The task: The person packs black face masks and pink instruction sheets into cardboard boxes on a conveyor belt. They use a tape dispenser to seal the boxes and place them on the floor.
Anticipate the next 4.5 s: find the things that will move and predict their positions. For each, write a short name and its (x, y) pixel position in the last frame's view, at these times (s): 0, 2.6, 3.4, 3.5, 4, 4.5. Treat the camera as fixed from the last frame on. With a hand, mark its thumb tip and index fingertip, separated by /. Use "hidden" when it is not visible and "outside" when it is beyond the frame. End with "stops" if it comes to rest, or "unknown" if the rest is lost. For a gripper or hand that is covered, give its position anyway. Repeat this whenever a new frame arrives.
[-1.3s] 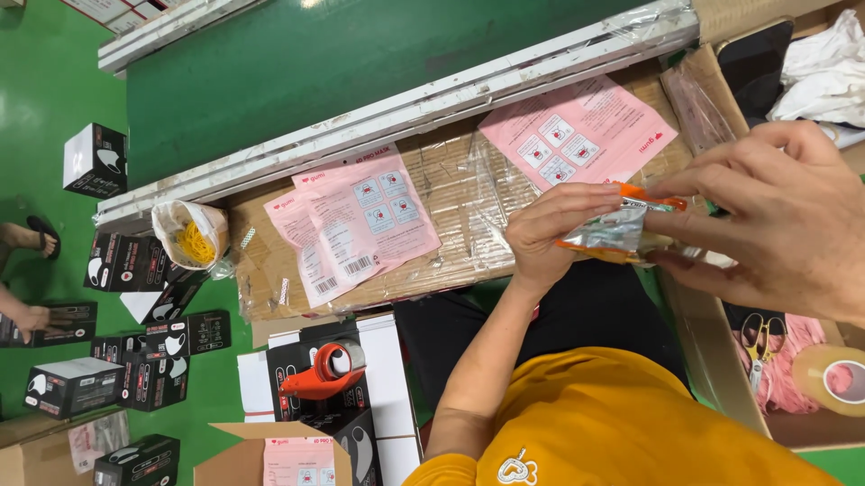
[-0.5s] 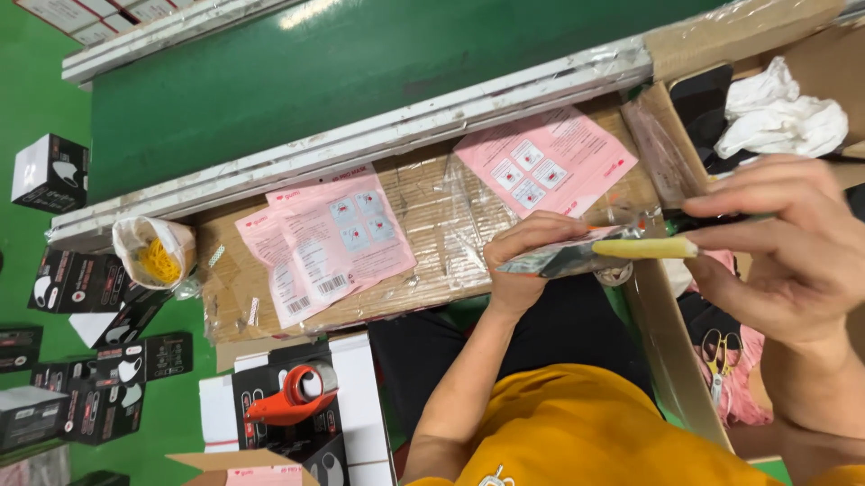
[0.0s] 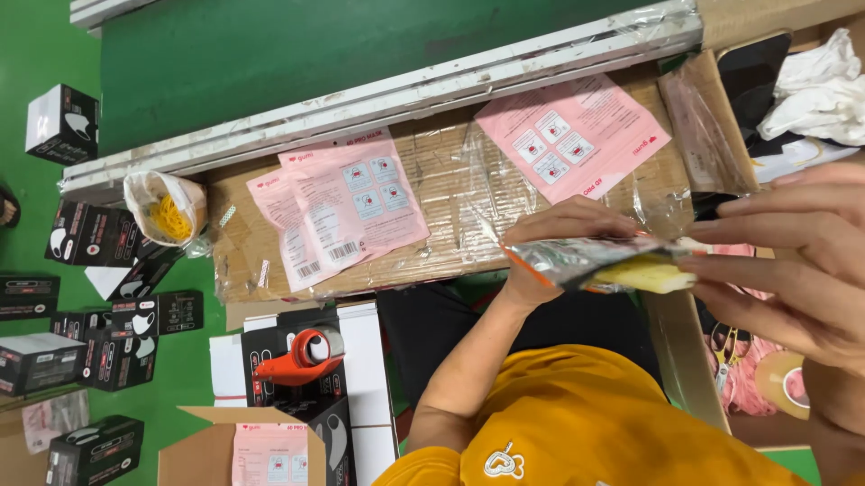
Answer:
silver and orange snack pouch: (595, 262) hidden hidden (782, 181) (793, 183) (793, 183)
crumpled white cloth: (818, 94) (818, 94) (818, 94) (818, 94) (765, 139) (780, 131)

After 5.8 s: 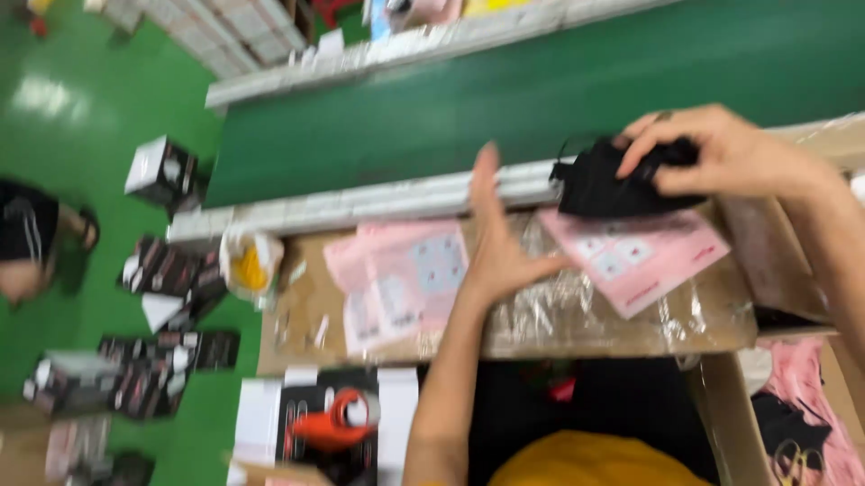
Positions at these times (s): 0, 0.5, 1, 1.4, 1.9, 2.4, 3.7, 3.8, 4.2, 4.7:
stack of black face masks: (624, 178) (557, 292) (553, 297) (637, 303) (552, 263) (553, 297) (755, 250) (749, 237) hidden hidden
pink mask pouch: (635, 252) (635, 252) (635, 252) (635, 252) (635, 252) (635, 252) (637, 233) (646, 242) (649, 279) (606, 298)
left hand: (575, 260)/(485, 159) (564, 315)/(507, 248) (538, 315)/(520, 251) (515, 339)/(481, 261) (505, 308)/(535, 245) (556, 314)/(544, 267) (675, 246)/(681, 237) (669, 236)/(668, 209) (692, 293)/(685, 239) (615, 300)/(603, 274)
right hand: (660, 180)/(629, 156) (567, 314)/(564, 247) (570, 304)/(566, 251) (673, 271)/(653, 236) (584, 249)/(578, 220) (555, 301)/(553, 241) (729, 265)/(742, 256) (712, 255)/(757, 232) (718, 292)/(698, 268) (667, 297)/(648, 280)

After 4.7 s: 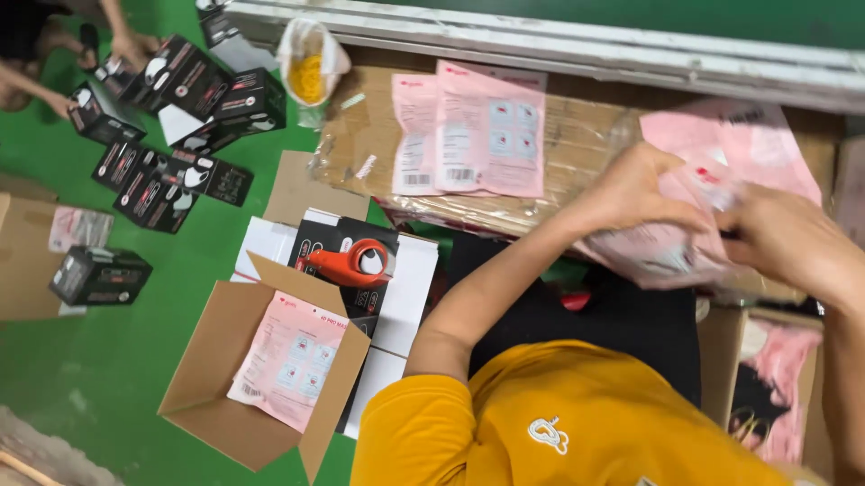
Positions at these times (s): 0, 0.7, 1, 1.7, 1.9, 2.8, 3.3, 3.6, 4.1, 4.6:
stack of black face masks: hidden hidden hidden outside outside (653, 177) (671, 214) (744, 258) (807, 269) (792, 205)
pink mask pouch: (669, 229) (688, 217) (625, 219) (490, 151) (454, 152) (451, 127) stops
pink mask pouch: (737, 142) (737, 142) (737, 142) (737, 142) (737, 142) (737, 142) (737, 142) (737, 142) (691, 155) (722, 169)
left hand: (698, 222)/(693, 195) (707, 203)/(701, 195) (631, 167)/(637, 171) (547, 174)/(540, 140) (512, 178)/(507, 140) (636, 210)/(619, 120) (631, 233)/(665, 179) (712, 247)/(763, 222) (720, 213)/(724, 202) (716, 189)/(755, 123)
right hand: (732, 245)/(719, 224) (731, 206)/(751, 210) (666, 186)/(682, 179) outside outside (650, 225)/(703, 132) (653, 208)/(692, 144) (726, 272)/(751, 230) (767, 294)/(818, 262) (769, 219)/(825, 185)

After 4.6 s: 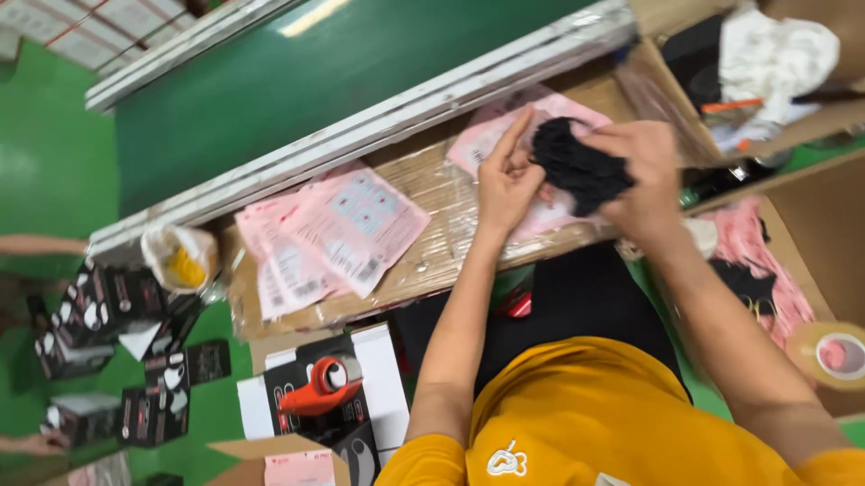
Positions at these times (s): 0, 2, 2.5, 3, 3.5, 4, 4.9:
pink mask pouch: (530, 155) (499, 230) (464, 226) (372, 203) (345, 213) (329, 208) (329, 208)
left hand: (539, 171)/(529, 109) (510, 177)/(497, 174) (428, 181)/(437, 181) (420, 207)/(403, 187) (406, 205)/(384, 181) (451, 199)/(445, 183) (465, 195)/(464, 175)

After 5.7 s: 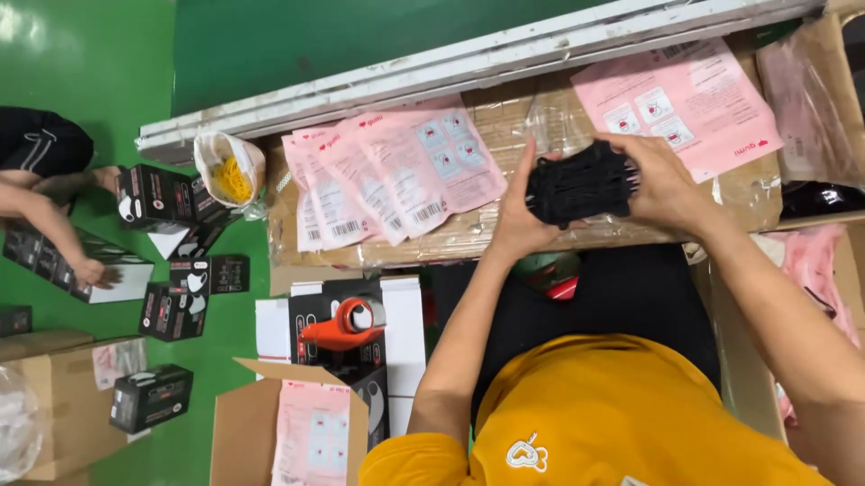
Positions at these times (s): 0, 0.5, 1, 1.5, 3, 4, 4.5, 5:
stack of black face masks: (581, 185) (557, 168) (633, 129) (562, 185) (791, 140) hidden hidden hidden
pink mask pouch: (676, 105) (676, 105) (676, 105) (676, 105) (657, 144) (629, 187) (612, 182) (496, 141)
left hand: (591, 222)/(532, 132) (553, 194)/(499, 139) (491, 203)/(493, 153) (566, 212)/(545, 171) (708, 133)/(716, 119) (654, 185)/(644, 150) (628, 164)/(623, 151) (434, 147)/(409, 127)
right hand: (601, 199)/(597, 138) (592, 183)/(593, 155) (653, 119)/(658, 95) (595, 205)/(641, 101) (750, 154)/(773, 131) (700, 185)/(677, 168) (662, 164)/(682, 164) (494, 171)/(539, 75)

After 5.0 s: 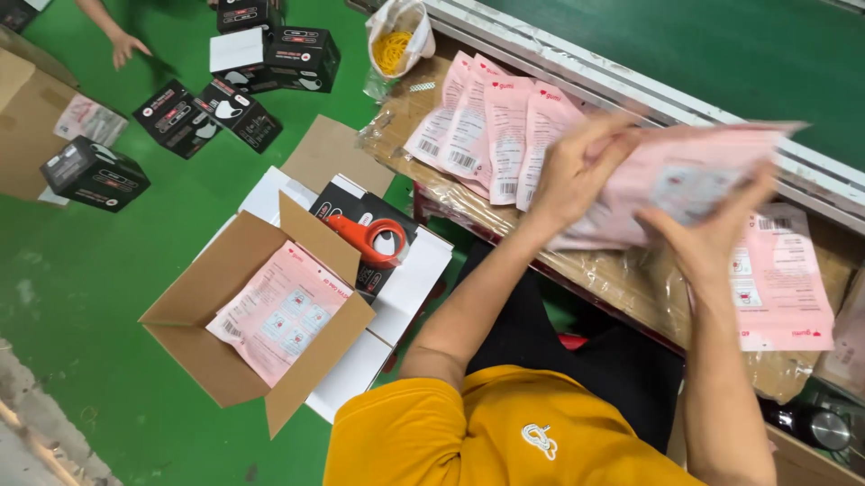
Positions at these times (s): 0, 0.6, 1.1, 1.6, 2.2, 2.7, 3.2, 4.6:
pink mask pouch: (508, 139) (497, 116) (625, 230) (518, 239) hidden hidden hidden hidden
pink mask pouch: (547, 142) (583, 176) (623, 215) (500, 221) hidden hidden hidden hidden
pink mask pouch: (672, 182) (573, 145) (625, 198) (482, 202) (294, 330) (283, 314) (283, 314) hidden
pink mask pouch: (469, 128) (469, 128) (469, 128) (469, 128) (469, 128) (509, 133) (382, 210) (287, 311)
pink mask pouch: (438, 113) (438, 113) (438, 113) (438, 113) (438, 113) (464, 99) (368, 204) hidden
left hand: (632, 149)/(611, 121) (560, 146)/(481, 131) (578, 261)/(575, 187) (536, 261)/(458, 210) (284, 394)/(198, 438) (495, 107)/(411, 72) (373, 273)/(303, 256) (292, 339)/(261, 308)
right hand: (639, 205)/(744, 160) (564, 163)/(604, 133) (612, 260)/(697, 171) unknown

